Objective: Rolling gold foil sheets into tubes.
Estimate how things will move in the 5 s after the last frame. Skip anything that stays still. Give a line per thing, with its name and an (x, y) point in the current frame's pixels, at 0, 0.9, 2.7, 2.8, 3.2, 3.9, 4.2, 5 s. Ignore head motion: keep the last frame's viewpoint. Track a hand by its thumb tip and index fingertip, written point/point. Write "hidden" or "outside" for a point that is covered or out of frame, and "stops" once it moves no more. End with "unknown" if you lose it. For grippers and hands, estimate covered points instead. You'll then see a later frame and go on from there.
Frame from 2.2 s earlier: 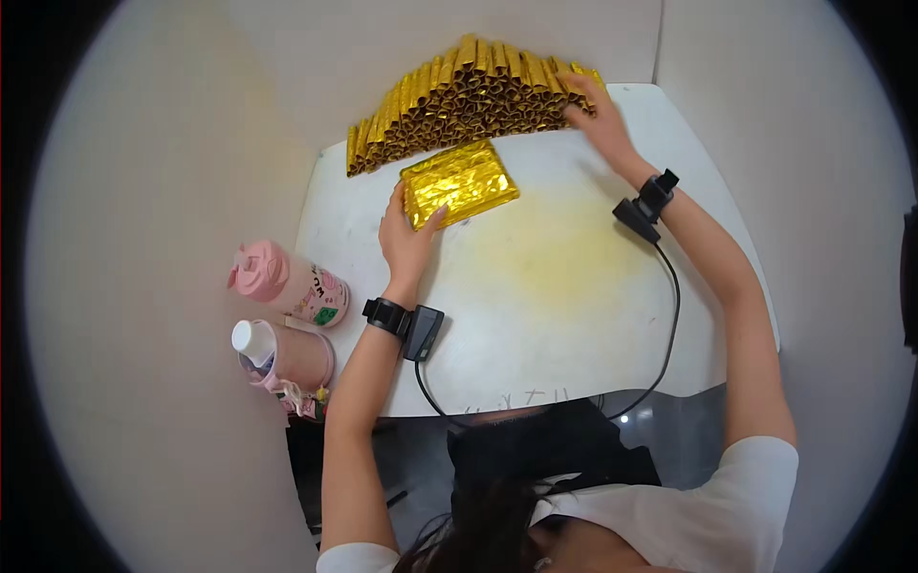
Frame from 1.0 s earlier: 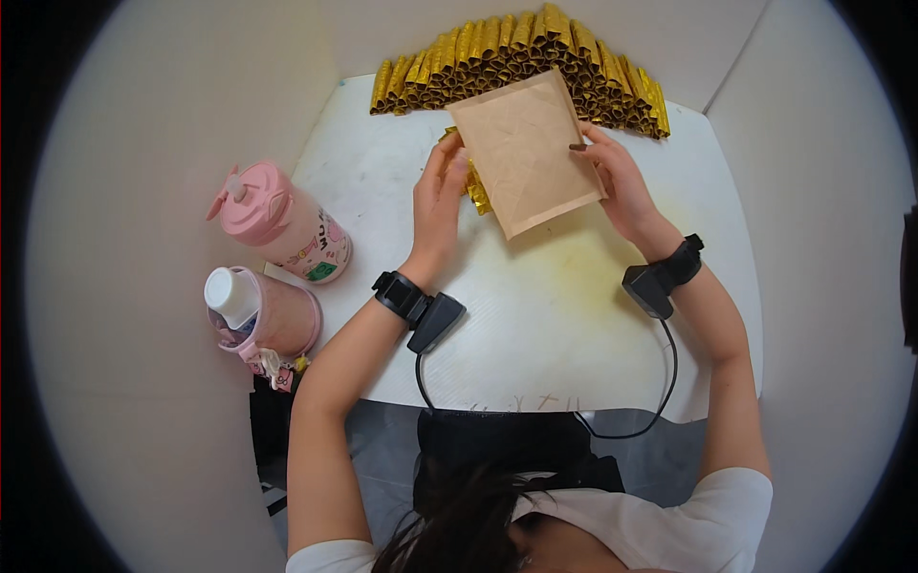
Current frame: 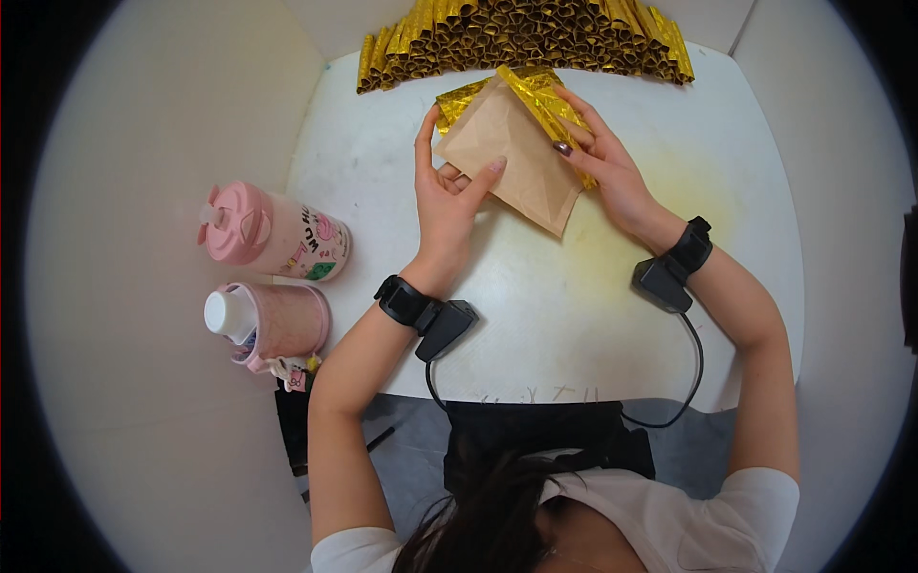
gold foil sheet with brown paper backing: (516, 150) (522, 164) (548, 209) (548, 209) (553, 206) (558, 201) (559, 202) (544, 182)
left hand: (503, 162)/(440, 111) (498, 157)/(465, 115) (512, 182)/(511, 163) (513, 183)/(513, 165) (519, 189)/(536, 175) (522, 197)/(534, 164) (524, 197)/(533, 160) (527, 198)/(529, 158)
right hand: (568, 149)/(552, 96) (557, 153)/(547, 126) (558, 156)/(545, 144) (558, 157)/(544, 144) (577, 150)/(555, 96) (621, 216)/(588, 186) (615, 214)/(579, 185) (571, 163)/(560, 143)

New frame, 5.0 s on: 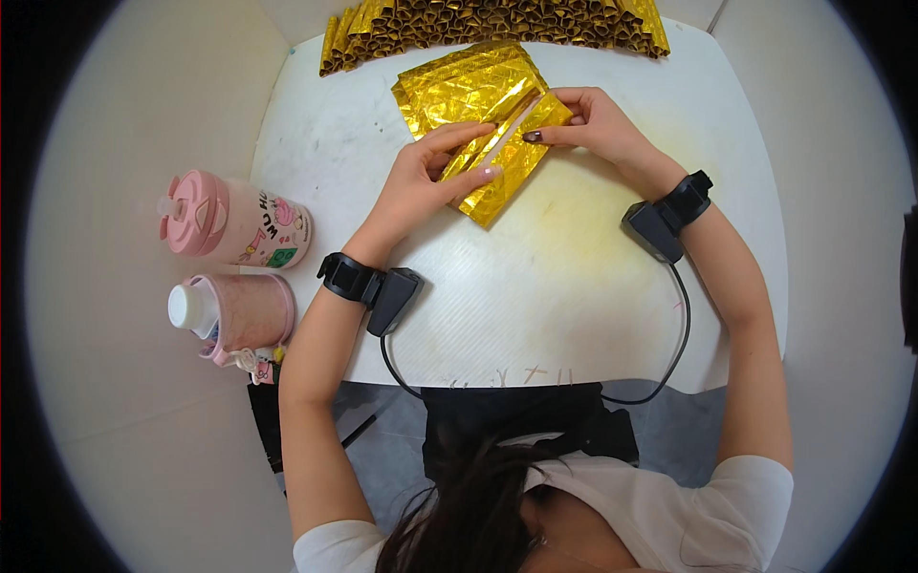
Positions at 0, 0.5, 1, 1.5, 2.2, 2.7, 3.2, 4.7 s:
gold foil sheet with brown paper backing: (508, 158) (505, 142) (501, 139) (527, 186) (530, 187) (523, 222) (519, 218) (499, 212)
left hand: (489, 174)/(492, 133) (500, 179)/(482, 118) (496, 178)/(483, 116) (515, 214)/(524, 146) (513, 216)/(527, 157) (513, 203)/(524, 178) (506, 192)/(516, 179) (470, 151)/(462, 122)
right hand: (536, 137)/(525, 117) (537, 107)/(550, 72) (537, 116)/(520, 105) (544, 99)/(527, 83) (546, 114)/(541, 120) (527, 145)/(518, 139) (523, 138)/(515, 132) (518, 130)/(509, 119)

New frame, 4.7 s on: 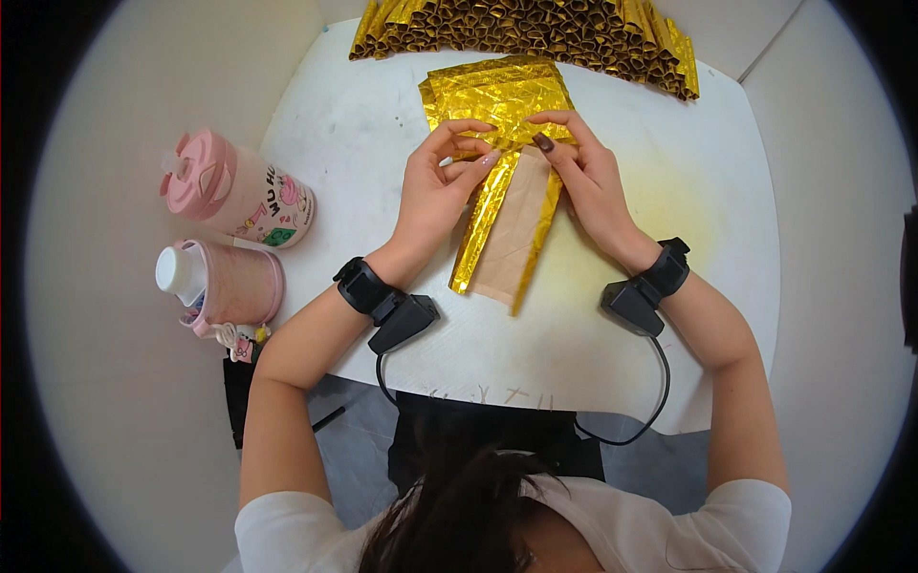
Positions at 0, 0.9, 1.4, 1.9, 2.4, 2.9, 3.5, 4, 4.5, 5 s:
gold foil sheet with brown paper backing: (509, 226) (522, 211) (534, 223) (534, 228) (527, 231) (541, 237) (522, 216) (505, 208) (496, 191) (522, 141)
left hand: (491, 159)/(488, 128) (484, 154)/(484, 135) (497, 167)/(491, 140) (492, 164)/(485, 129) (483, 164)/(473, 122) (503, 167)/(494, 137) (488, 155)/(498, 141) (467, 153)/(490, 148) (453, 139)/(476, 132) (422, 110)/(423, 81)
right hand: (543, 147)/(536, 133) (536, 157)/(527, 126) (547, 161)/(532, 139) (558, 159)/(540, 151) (554, 162)/(541, 163) (545, 164)/(538, 154) (545, 181)/(514, 155) (541, 285)/(488, 188) (536, 243)/(509, 252) (535, 206)/(518, 203)

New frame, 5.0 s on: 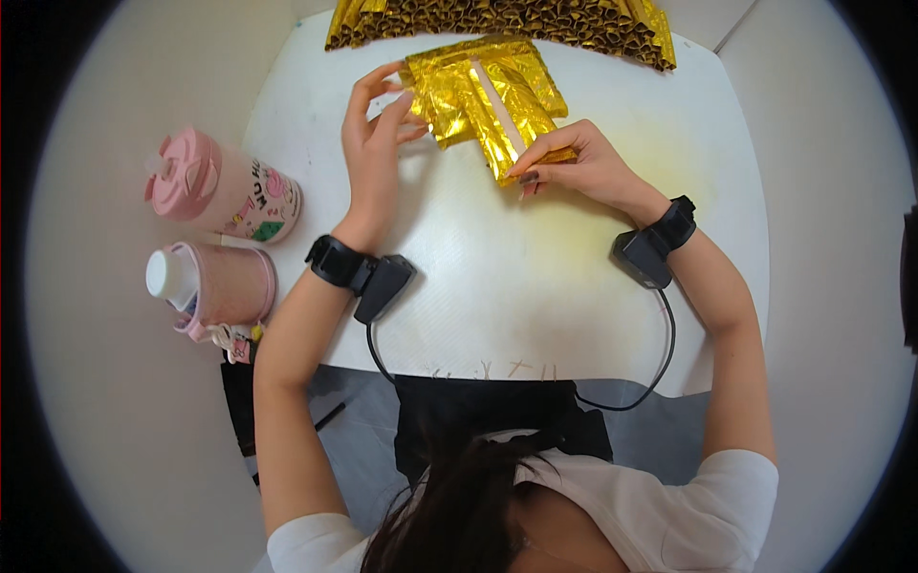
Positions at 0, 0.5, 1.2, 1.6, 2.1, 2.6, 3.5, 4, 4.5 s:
gold foil sheet with brown paper backing: (511, 119) (513, 102) (495, 88) (490, 82) (486, 85) (482, 83) (438, 123) (433, 94) (485, 100)
left hand: (410, 94)/(408, 66) (497, 162)/(487, 139) (483, 145)/(472, 142) (472, 131)/(459, 133) (476, 140)/(477, 130) (471, 135)/(468, 133) (508, 176)/(497, 145) (519, 168)/(481, 103) (435, 100)/(460, 97)
right hand: (527, 182)/(509, 180) (525, 152)/(508, 157) (541, 129)/(517, 84) (524, 146)/(497, 113) (525, 138)/(499, 118) (529, 123)/(522, 121) (523, 108)/(524, 99) (504, 46)/(501, 58) (549, 59)/(548, 63)

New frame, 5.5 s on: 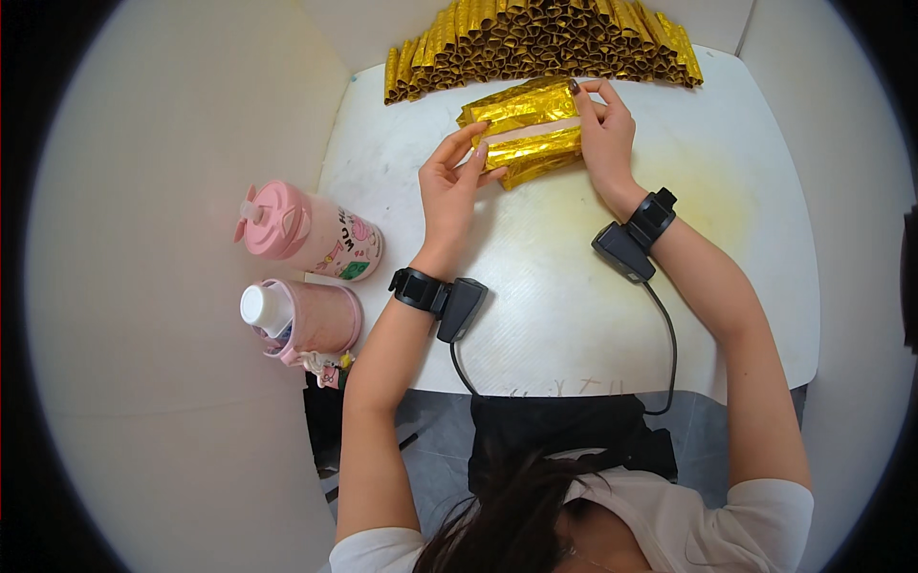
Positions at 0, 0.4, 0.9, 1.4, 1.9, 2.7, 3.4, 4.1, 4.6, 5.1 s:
gold foil sheet with brown paper backing: (528, 130) (507, 123) (509, 124) (499, 137) (495, 130) (497, 137) (483, 125) (492, 120) (492, 113) (491, 100)
left hand: (481, 144)/(484, 122) (468, 143)/(457, 112) (468, 142)/(456, 106) (442, 135)/(435, 121) (438, 121)/(443, 125) (441, 124)/(454, 111) (413, 118)/(431, 116) (427, 118)/(452, 113) (443, 114)/(456, 102) (438, 101)/(450, 93)
right hand: (577, 90)/(577, 95) (550, 94)/(541, 102) (561, 106)/(550, 100) (550, 122)/(543, 110) (543, 105)/(532, 91) (551, 110)/(534, 105) (544, 108)/(525, 106) (542, 100)/(526, 90) (542, 91)/(530, 87) (551, 74)/(539, 64)

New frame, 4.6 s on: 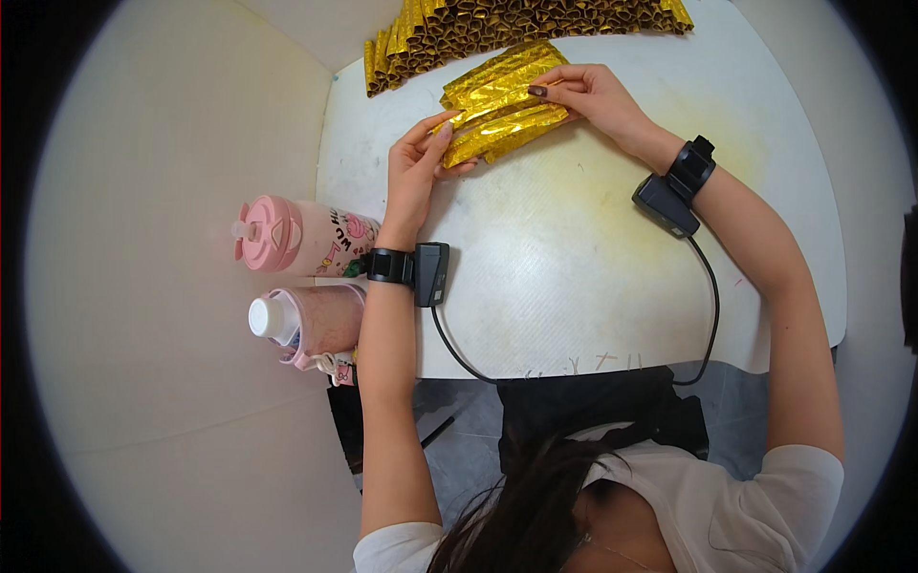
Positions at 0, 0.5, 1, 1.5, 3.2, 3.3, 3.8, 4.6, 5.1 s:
gold foil sheet with brown paper backing: (496, 120) (493, 107) (506, 100) (536, 101) (489, 104) (487, 104) (493, 108) (485, 100) (485, 98)
left hand: (447, 129)/(459, 114) (440, 117)/(451, 106) (457, 119)/(469, 112) (493, 129)/(512, 126) (433, 109)/(421, 125) (432, 111)/(417, 112) (436, 110)/(435, 95) (422, 103)/(427, 91) (427, 103)/(419, 84)
right hand: (543, 91)/(531, 88) (548, 72)/(535, 63) (553, 72)/(548, 57) (575, 58)/(567, 47) (540, 90)/(526, 72) (539, 90)/(526, 60) (545, 90)/(521, 71) (542, 84)/(531, 62) (540, 75)/(529, 66)

